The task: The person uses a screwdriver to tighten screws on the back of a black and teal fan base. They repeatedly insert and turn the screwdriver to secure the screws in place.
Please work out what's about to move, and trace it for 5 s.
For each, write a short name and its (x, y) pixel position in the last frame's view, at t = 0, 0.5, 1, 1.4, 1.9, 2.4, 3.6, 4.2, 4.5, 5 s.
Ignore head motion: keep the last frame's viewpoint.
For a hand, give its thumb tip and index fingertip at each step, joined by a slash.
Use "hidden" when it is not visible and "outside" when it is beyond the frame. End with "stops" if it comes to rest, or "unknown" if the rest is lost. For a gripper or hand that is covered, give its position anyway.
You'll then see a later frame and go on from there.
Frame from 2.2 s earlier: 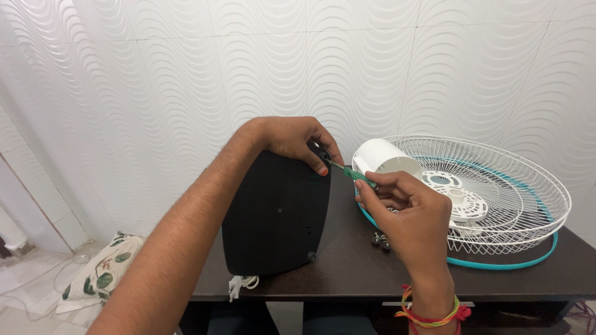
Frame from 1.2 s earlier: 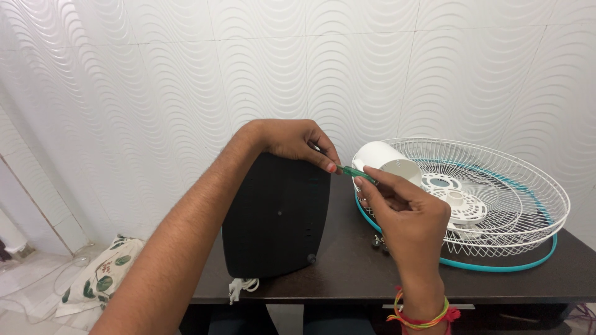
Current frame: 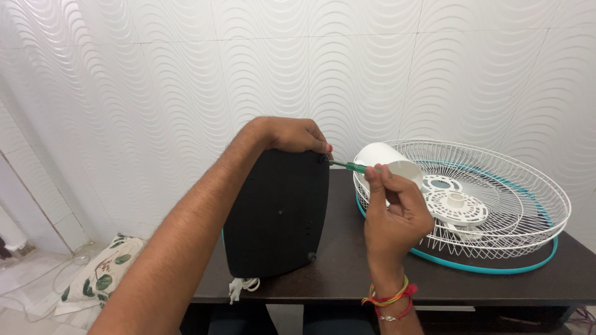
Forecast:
green-handled screwdriver: (355, 167) (351, 168) (344, 171) (342, 168) (351, 169) stops
right hand: (371, 174)/(377, 172) (358, 175)/(366, 175) (347, 177)/(351, 180) (351, 178)/(350, 167) (355, 176)/(368, 163) (356, 171)/(368, 171) (356, 172)/(365, 164) (359, 172)/(367, 159) (363, 174)/(378, 168) (358, 175)/(368, 165)

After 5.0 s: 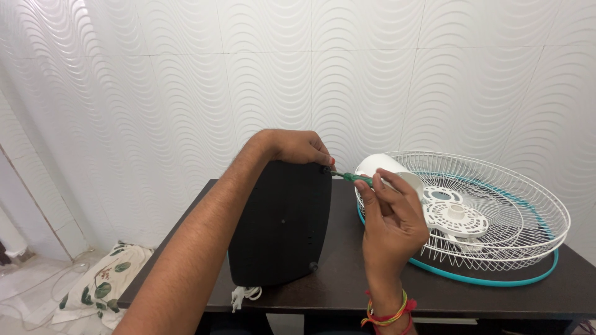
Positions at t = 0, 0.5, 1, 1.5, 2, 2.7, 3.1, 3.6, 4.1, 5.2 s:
left hand: (331, 162)/(327, 167) (333, 162)/(328, 168) (331, 163)/(326, 168) (331, 164)/(328, 169) (331, 163)/(328, 170) (319, 180)/(329, 173) stops
right hand: (362, 187)/(372, 178) (373, 186)/(385, 175) (366, 187)/(374, 174) (365, 187)/(373, 174) (371, 188)/(382, 177) (370, 189)/(381, 178) (369, 189)/(380, 178) (363, 189)/(375, 182) (361, 184)/(368, 168) (359, 190)/(367, 177)

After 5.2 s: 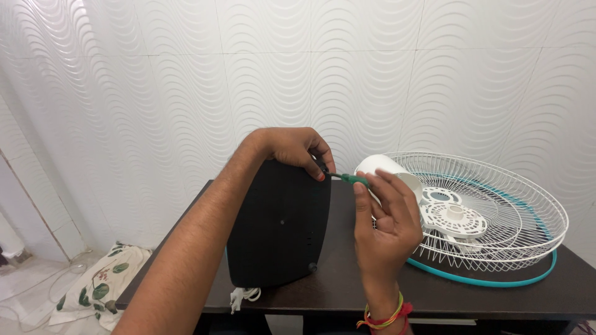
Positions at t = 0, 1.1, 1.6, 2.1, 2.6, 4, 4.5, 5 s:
green-handled screwdriver: (351, 179) (354, 178) (353, 177) (351, 179) (347, 179) (338, 191) (336, 191) (343, 183)
left hand: (319, 181)/(328, 175) (320, 181)/(329, 175) (320, 181)/(331, 175) (322, 181)/(332, 176) (322, 182)/(332, 178) (350, 174)/(328, 181) (348, 170)/(329, 175) (345, 167)/(324, 172)
right hand: (359, 190)/(368, 177) (369, 190)/(376, 178) (364, 190)/(370, 173) (360, 189)/(370, 173) (352, 187)/(360, 173) (342, 210)/(346, 191) (340, 209)/(342, 190) (358, 191)/(358, 182)

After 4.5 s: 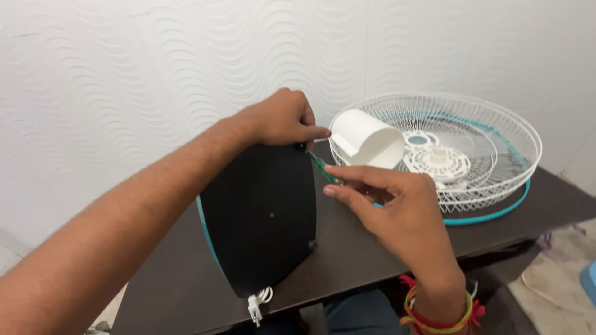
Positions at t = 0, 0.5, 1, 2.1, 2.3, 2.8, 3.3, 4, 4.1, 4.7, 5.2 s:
green-handled screwdriver: (323, 168) (329, 156) (326, 160) (337, 149) (337, 145) stops
left hand: (327, 135)/(305, 146) (323, 133)/(300, 144) (327, 136)/(303, 145) (292, 140)/(307, 150) (292, 147)/(306, 150) (291, 144)/(302, 149) (298, 142)/(303, 148) (294, 142)/(304, 148) (294, 142)/(303, 148) (296, 139)/(305, 149) (298, 136)/(307, 148)
right hand: (333, 190)/(330, 165) (349, 162)/(345, 150) (340, 177)/(343, 163) (357, 158)/(362, 138) (358, 153)/(363, 135) (359, 154)/(365, 137) (363, 152)/(366, 136) (361, 155)/(363, 134) (361, 153)/(362, 131) (365, 146)/(371, 129) (366, 144)/(369, 130)

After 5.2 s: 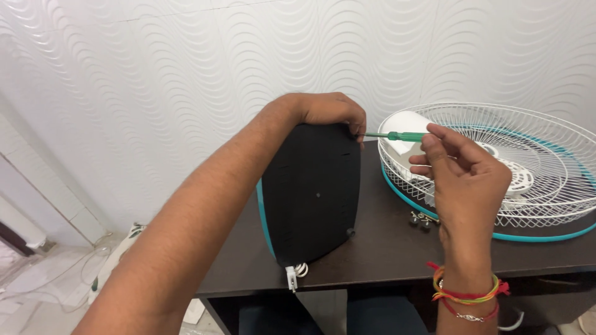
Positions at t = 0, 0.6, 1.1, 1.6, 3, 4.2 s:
left hand: (353, 127)/(359, 141) (354, 129)/(362, 142) (344, 143)/(359, 134) (351, 145)/(355, 135) (349, 142)/(354, 133) (348, 141)/(355, 132)
right hand: (426, 139)/(430, 125) (417, 137)/(422, 126) (411, 146)/(422, 129) (413, 142)/(423, 125) (419, 139)/(427, 129) (414, 145)/(421, 128)

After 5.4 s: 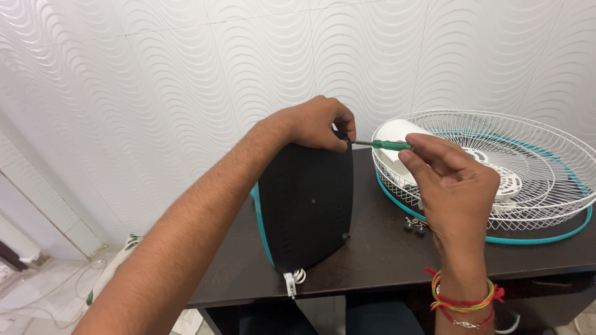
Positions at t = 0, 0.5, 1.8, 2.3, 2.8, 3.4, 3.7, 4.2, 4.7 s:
right hand: (401, 154)/(411, 134) (396, 156)/(407, 137) (402, 163)/(402, 144) (407, 163)/(408, 144) (404, 162)/(407, 144) (403, 162)/(407, 143) (399, 162)/(404, 146) (398, 165)/(405, 146) (404, 159)/(409, 144)

